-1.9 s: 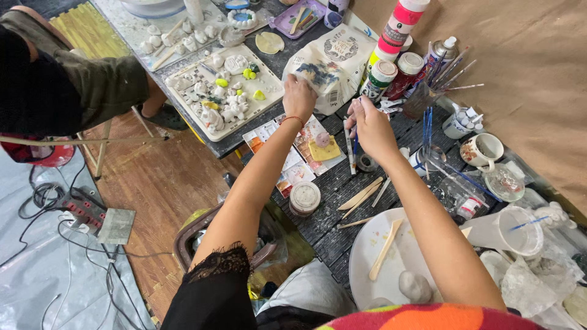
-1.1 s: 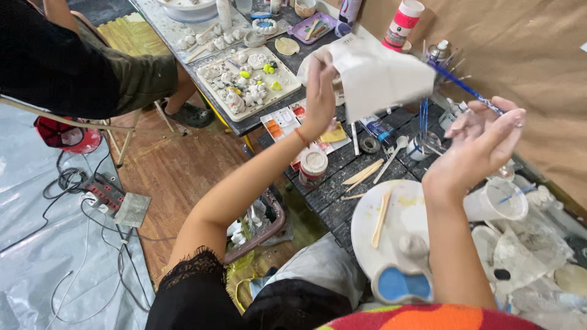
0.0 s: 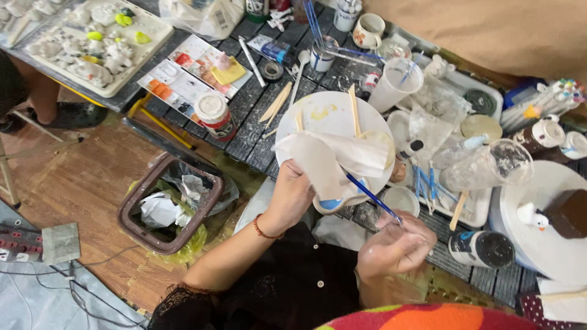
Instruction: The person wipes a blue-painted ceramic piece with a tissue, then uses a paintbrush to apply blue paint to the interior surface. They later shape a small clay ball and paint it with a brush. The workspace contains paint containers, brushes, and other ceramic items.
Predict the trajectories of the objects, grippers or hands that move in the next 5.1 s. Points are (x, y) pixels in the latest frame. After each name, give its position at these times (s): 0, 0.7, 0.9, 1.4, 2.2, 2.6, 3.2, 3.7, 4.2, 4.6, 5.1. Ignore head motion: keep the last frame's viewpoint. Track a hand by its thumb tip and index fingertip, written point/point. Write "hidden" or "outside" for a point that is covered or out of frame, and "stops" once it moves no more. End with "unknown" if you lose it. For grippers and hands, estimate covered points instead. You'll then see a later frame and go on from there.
white paper tissue: (328, 160) (301, 164) (345, 201) (362, 180) (309, 183) (309, 189) (343, 166) (330, 178) (357, 178) (328, 189) (363, 178)
blue-handled paintbrush: (374, 199) (433, 239) hidden hidden hidden (360, 202) (407, 214) hidden hidden hidden (403, 223)
wavy ceramic dish with blue interior: (332, 201) (332, 201) (332, 201) (332, 201) (334, 179) (337, 179) (330, 185) (337, 185) (332, 186) (338, 182) (333, 186)
left hand: (324, 169)/(330, 164) (295, 176)/(300, 175) (326, 202)/(329, 192) (327, 215)/(313, 161) (324, 208)/(297, 155) (325, 210)/(297, 157) (328, 209)/(301, 158) (325, 211)/(306, 163) (329, 210)/(306, 162) (326, 210)/(307, 162) (329, 208)/(311, 162)
right hand: (420, 236)/(407, 223) (481, 264)/(459, 248) (394, 225)/(395, 217) (355, 197)/(360, 184) (321, 199)/(325, 183) (325, 199)/(323, 189) (354, 177)/(361, 172) (324, 190)/(333, 182) (349, 186)/(357, 183) (322, 202)/(328, 199) (358, 188)/(365, 181)

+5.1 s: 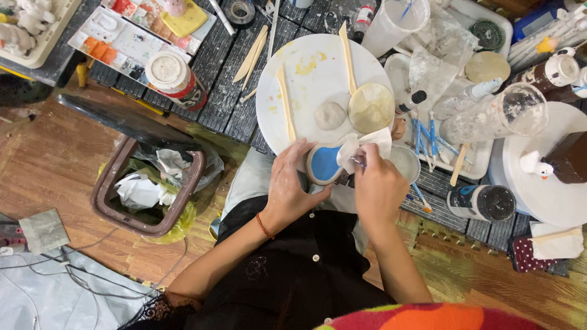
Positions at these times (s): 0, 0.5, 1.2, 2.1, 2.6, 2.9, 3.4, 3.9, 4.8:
white paper tissue: (362, 148) (355, 143) (336, 145) (358, 170) (417, 176) (379, 156) (353, 174) (340, 160) (368, 187)
blue-handled paintbrush: (408, 195) (414, 185) (374, 165) (420, 190) (446, 204) hidden hidden hidden hidden
wavy ceramic dish with blue interior: (330, 161) (330, 162) (324, 163) (331, 163) (341, 155) (339, 159) (316, 173) (331, 161) (335, 168)
left hand: (327, 185)/(302, 138) (328, 186)/(309, 146) (329, 185)/(309, 144) (347, 177)/(352, 163) (340, 187)/(322, 138) (336, 181)/(317, 137) (323, 177)/(308, 125) (307, 140)/(354, 127) (324, 159)/(344, 117)
right hand: (358, 160)/(365, 152) (365, 164)/(360, 148) (344, 161)/(344, 146) (369, 186)/(370, 161) (419, 182)/(428, 172) (382, 171)/(388, 163) (357, 183)/(362, 174) (346, 196)/(344, 171) (374, 188)/(374, 190)

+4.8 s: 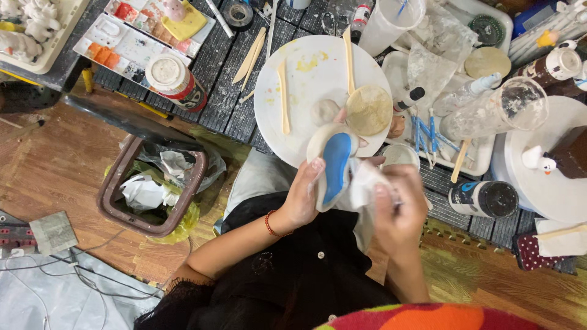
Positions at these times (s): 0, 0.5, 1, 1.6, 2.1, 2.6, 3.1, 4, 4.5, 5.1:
white paper tissue: (367, 185) (350, 164) (346, 199) (345, 177) (323, 197) (351, 167) (332, 197) (388, 195) hidden hidden
blue-handled paintbrush: hidden hidden hidden hidden (380, 198) (428, 185) (381, 193) hidden hidden (428, 205)
wavy ceramic dish with blue interior: (333, 166) (337, 166) (340, 166) (339, 165) (330, 160) (335, 170) (333, 163) (330, 173) (337, 175) (345, 184)
left hand: (321, 156)/(342, 115) (326, 156)/(347, 118) (330, 160)/(348, 119) (326, 146)/(355, 140) (308, 133)/(348, 118) (323, 152)/(348, 140) (320, 151)/(339, 122) (294, 137)/(354, 124) (306, 145)/(351, 127) (323, 149)/(362, 143)
right hand: (373, 186)/(373, 188) (350, 180)/(353, 161) (347, 209)/(345, 189) (334, 177)/(340, 164) (323, 208)/(321, 190) (357, 179)/(355, 158) (341, 209)/(331, 190) (390, 197)/(396, 191) (458, 216)/(440, 197) (481, 223)/(459, 219)

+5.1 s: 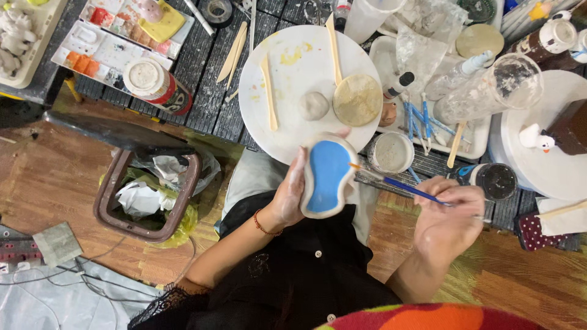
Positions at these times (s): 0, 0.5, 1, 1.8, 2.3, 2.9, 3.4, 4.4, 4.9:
blue-handled paintbrush: (415, 191) (387, 205) (345, 238) (367, 243) (390, 222) (381, 215) (361, 216) (341, 212) (361, 200)
wavy ceramic dish with blue interior: (327, 176) (335, 191) (332, 181) (330, 182) (327, 182) (321, 178) (313, 183) (309, 171) (304, 170)
left hand: (300, 142)/(343, 132) (320, 151)/(362, 156) (316, 145)/(356, 146) (315, 145)/(358, 148) (312, 148)/(351, 143) (295, 149)/(339, 136) (275, 165)/(328, 134) (273, 158)/(313, 123) (269, 157)/(310, 120)
right hand: (468, 206)/(447, 203) (398, 195)/(393, 196) (354, 277)/(352, 250) (370, 244)/(365, 233) (405, 239)/(395, 216) (393, 240)/(394, 222) (373, 242)/(374, 227) (344, 220)/(346, 216) (370, 201)/(367, 200)

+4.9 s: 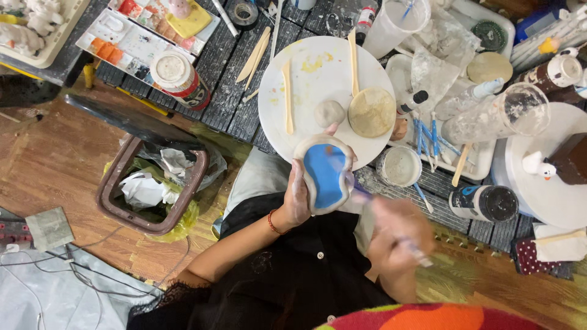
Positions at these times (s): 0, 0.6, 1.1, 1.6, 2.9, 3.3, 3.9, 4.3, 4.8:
blue-handled paintbrush: (378, 207) (353, 217) (366, 226) (362, 236) (362, 230) (367, 231) (378, 225) (366, 240) (375, 239)
wavy ceramic dish with blue interior: (324, 174) (323, 173) (325, 172) (328, 170) (325, 171) (316, 172) (311, 170) (319, 169) (335, 181)
left hand: (293, 159)/(331, 128) (292, 161)/(326, 126) (305, 167)/(330, 133) (301, 154)/(332, 133) (303, 177)/(332, 138) (287, 177)/(317, 129) (279, 173)/(309, 127) (283, 147)/(322, 126) (315, 141)/(360, 139)
right hand: (387, 209)/(384, 208) (361, 220)/(360, 215) (364, 226)/(368, 219) (362, 234)/(361, 232) (364, 230)/(365, 227) (376, 230)/(370, 228) (391, 222)/(381, 216) (367, 233)/(364, 230) (384, 227)/(372, 226)

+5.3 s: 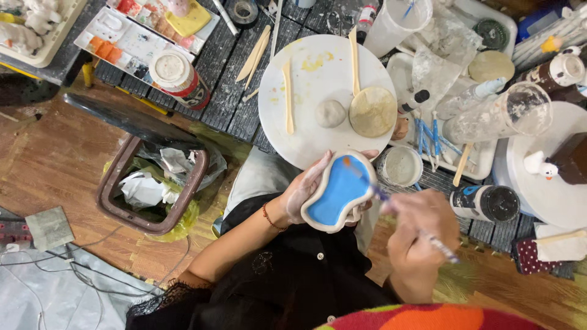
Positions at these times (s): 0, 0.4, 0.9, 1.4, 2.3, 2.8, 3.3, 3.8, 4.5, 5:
white paper tissue: hidden hidden (362, 193) (375, 179) (321, 197) (384, 191) (349, 169) (331, 186) (328, 209) (368, 206)
blue-handled paintbrush: (399, 208) (385, 231) hidden hidden (343, 207) (432, 187) (371, 186) (374, 199) (343, 220) (401, 199)
wavy ceramic dish with blue interior: (339, 191) (340, 184) (332, 177) (330, 174) (323, 166) (331, 172) (340, 182) (325, 171) (318, 165) (323, 170)
left hand: (328, 146)/(376, 153) (326, 145)/(367, 145) (310, 137)/(356, 134) (303, 142)/(341, 124) (299, 149)/(324, 124) (305, 144)/(335, 122) (323, 159)/(352, 135) (298, 154)/(324, 131) (296, 160)/(314, 123) (289, 143)/(323, 120)
right hand: (407, 202)/(398, 193) (382, 219)/(380, 220) (368, 207)/(378, 193) (380, 185)/(394, 177) (328, 214)/(326, 194) (397, 198)/(395, 181) (353, 182)/(352, 157) (330, 192)/(332, 177) (327, 211)/(329, 195) (376, 206)/(372, 191)

